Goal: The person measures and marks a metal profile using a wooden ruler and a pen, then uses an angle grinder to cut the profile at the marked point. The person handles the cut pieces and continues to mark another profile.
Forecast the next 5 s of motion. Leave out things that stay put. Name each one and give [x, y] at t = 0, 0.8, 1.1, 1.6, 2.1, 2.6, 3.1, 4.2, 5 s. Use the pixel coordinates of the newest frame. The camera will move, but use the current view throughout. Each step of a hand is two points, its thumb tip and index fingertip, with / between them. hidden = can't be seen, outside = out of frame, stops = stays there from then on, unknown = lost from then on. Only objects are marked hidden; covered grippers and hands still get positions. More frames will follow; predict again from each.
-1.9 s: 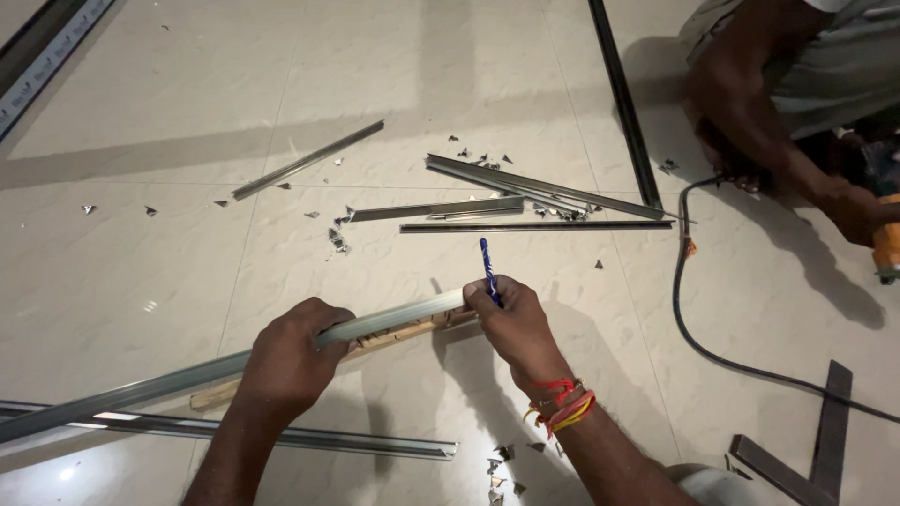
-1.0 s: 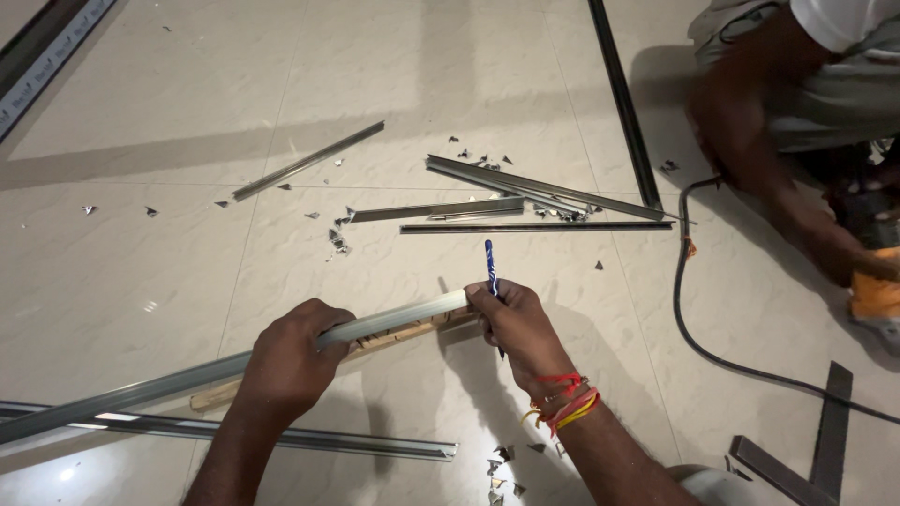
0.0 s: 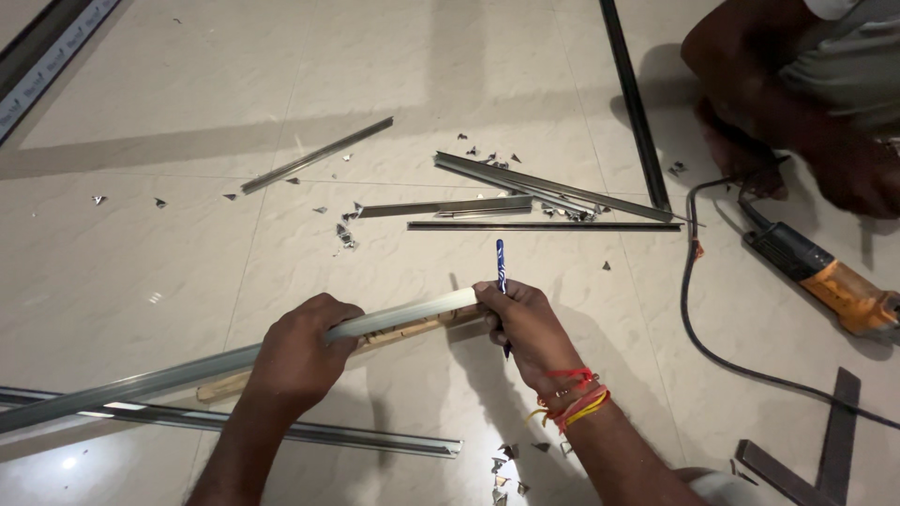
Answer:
left hand: [353, 339]/[360, 322] [358, 341]/[361, 325] [358, 342]/[362, 326] [364, 341]/[366, 326] [364, 343]/[367, 324] [364, 342]/[366, 326] [366, 343]/[367, 325] stops

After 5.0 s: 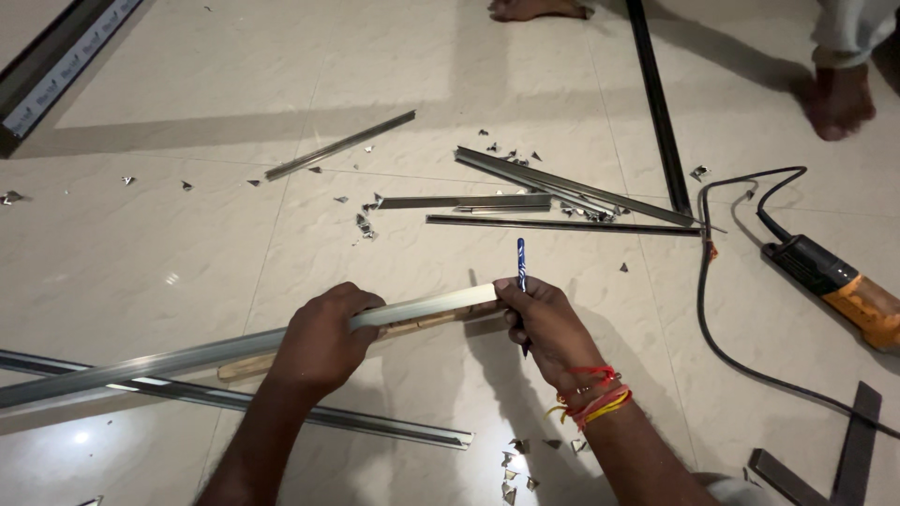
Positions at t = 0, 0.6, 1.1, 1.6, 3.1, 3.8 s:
blue pen: [522, 292] [493, 377] [510, 417] stops
wooden strip with dark marks: [370, 335] [370, 335] [379, 325] [394, 326] stops
left hand: [377, 330]/[380, 311] [379, 328]/[382, 306] [387, 329]/[387, 311] [384, 319]/[379, 299] [446, 300]/[435, 301] [446, 297]/[435, 296]
right hand: [501, 282]/[496, 296] [502, 360]/[505, 352] [501, 316]/[502, 293] [516, 318]/[515, 297] [510, 307]/[507, 286] [512, 299]/[509, 278]

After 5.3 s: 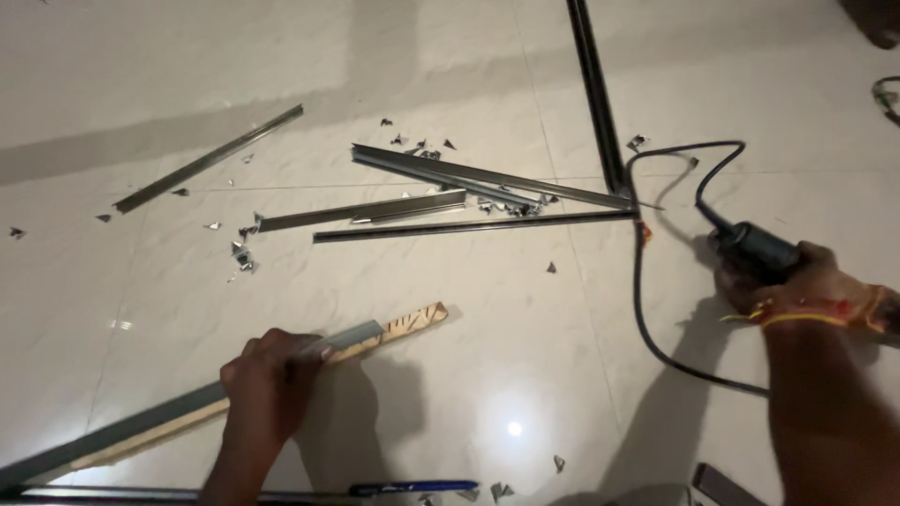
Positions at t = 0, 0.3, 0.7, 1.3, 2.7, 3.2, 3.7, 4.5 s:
long silver metal profile: [183, 405] [165, 418] [144, 436] [49, 459] [46, 451] [78, 438] stops
orange and black angle grinder: [813, 281] [870, 306] outside outside [399, 505] outside [403, 475] [368, 450]
left hand: [322, 353]/[319, 344] [326, 352]/[319, 347] [325, 359]/[311, 352] [316, 346]/[312, 337] [310, 344]/[295, 344] [339, 331]/[326, 329] [332, 342]/[317, 343] [330, 341]/[320, 338]
right hand: [794, 225]/[727, 243] [855, 270]/[841, 273] outside [562, 442]/[524, 443] [469, 413]/[499, 393] [467, 428]/[498, 410] [439, 417]/[483, 397] [406, 412]/[453, 389]

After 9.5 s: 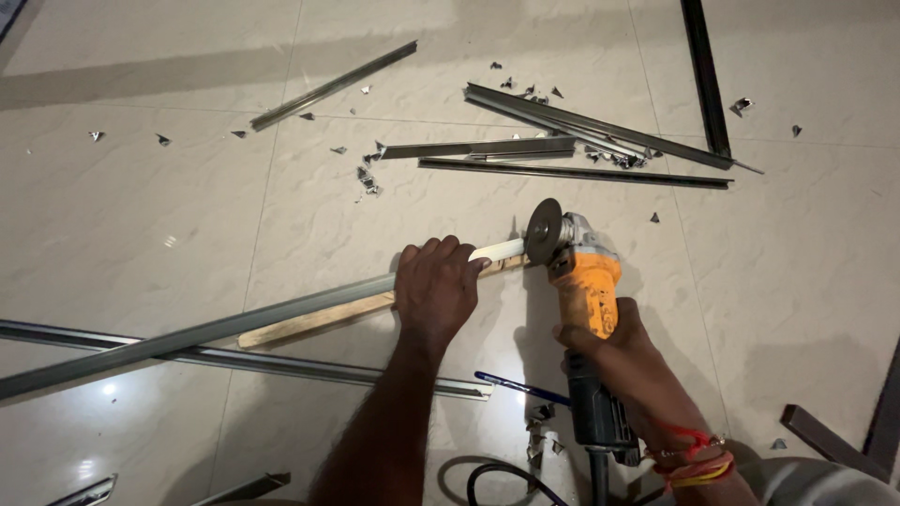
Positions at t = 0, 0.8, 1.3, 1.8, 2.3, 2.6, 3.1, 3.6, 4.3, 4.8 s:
orange and black angle grinder: [592, 330] [590, 333] [590, 336] [626, 333] [624, 348] [611, 343] [612, 347] [607, 347] [604, 347] [619, 350]
left hand: [480, 260]/[471, 261] [480, 258]/[472, 258] [482, 260]/[472, 260] [485, 255]/[470, 247] [491, 273]/[482, 262] [495, 278]/[485, 270] [497, 274]/[489, 266] [497, 273]/[490, 266] [490, 275]/[490, 267] [491, 267]/[488, 256]
right hand: [557, 327]/[588, 317] [560, 335]/[589, 319] [559, 335]/[587, 322] [592, 329]/[622, 317] [589, 345]/[617, 330] [575, 342]/[609, 327] [579, 344]/[611, 334] [573, 343]/[605, 331] [571, 346]/[604, 333] [590, 348]/[614, 338]

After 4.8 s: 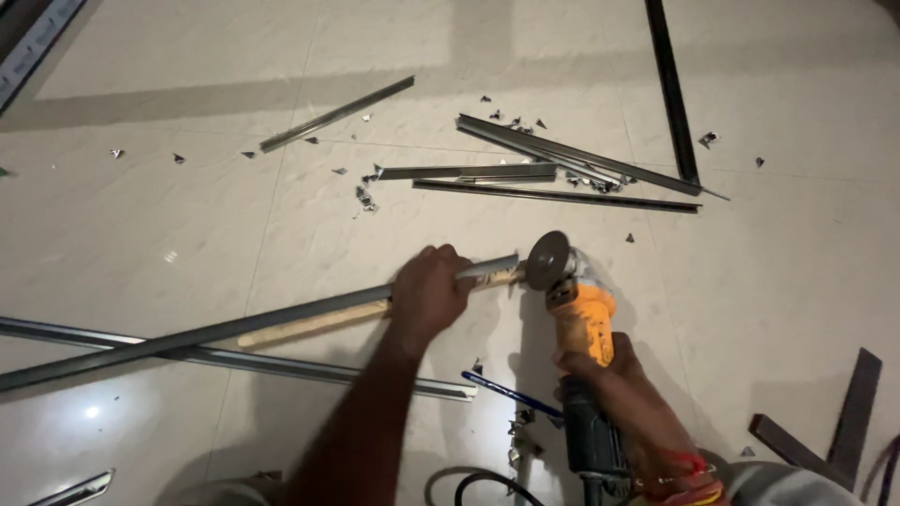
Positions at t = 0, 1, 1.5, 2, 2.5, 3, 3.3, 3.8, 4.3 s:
long silver metal profile: [264, 319] [283, 296] [292, 301] [292, 303] [289, 307] [288, 313] stops
orange and black angle grinder: [588, 356] [612, 350] [609, 349] [609, 349] [610, 351] [607, 352] stops
left hand: [473, 279]/[470, 270] [463, 252]/[463, 241] [467, 265]/[470, 251] [469, 266]/[467, 254] [466, 267]/[469, 253] [463, 271]/[466, 259] stops
right hand: [560, 352]/[584, 346] [601, 339]/[592, 322] [598, 340]/[592, 327] [596, 333]/[597, 331] [596, 337]/[595, 332] [591, 338]/[596, 334] [586, 339]/[597, 335] [585, 338]/[595, 334] [580, 337]/[589, 335]

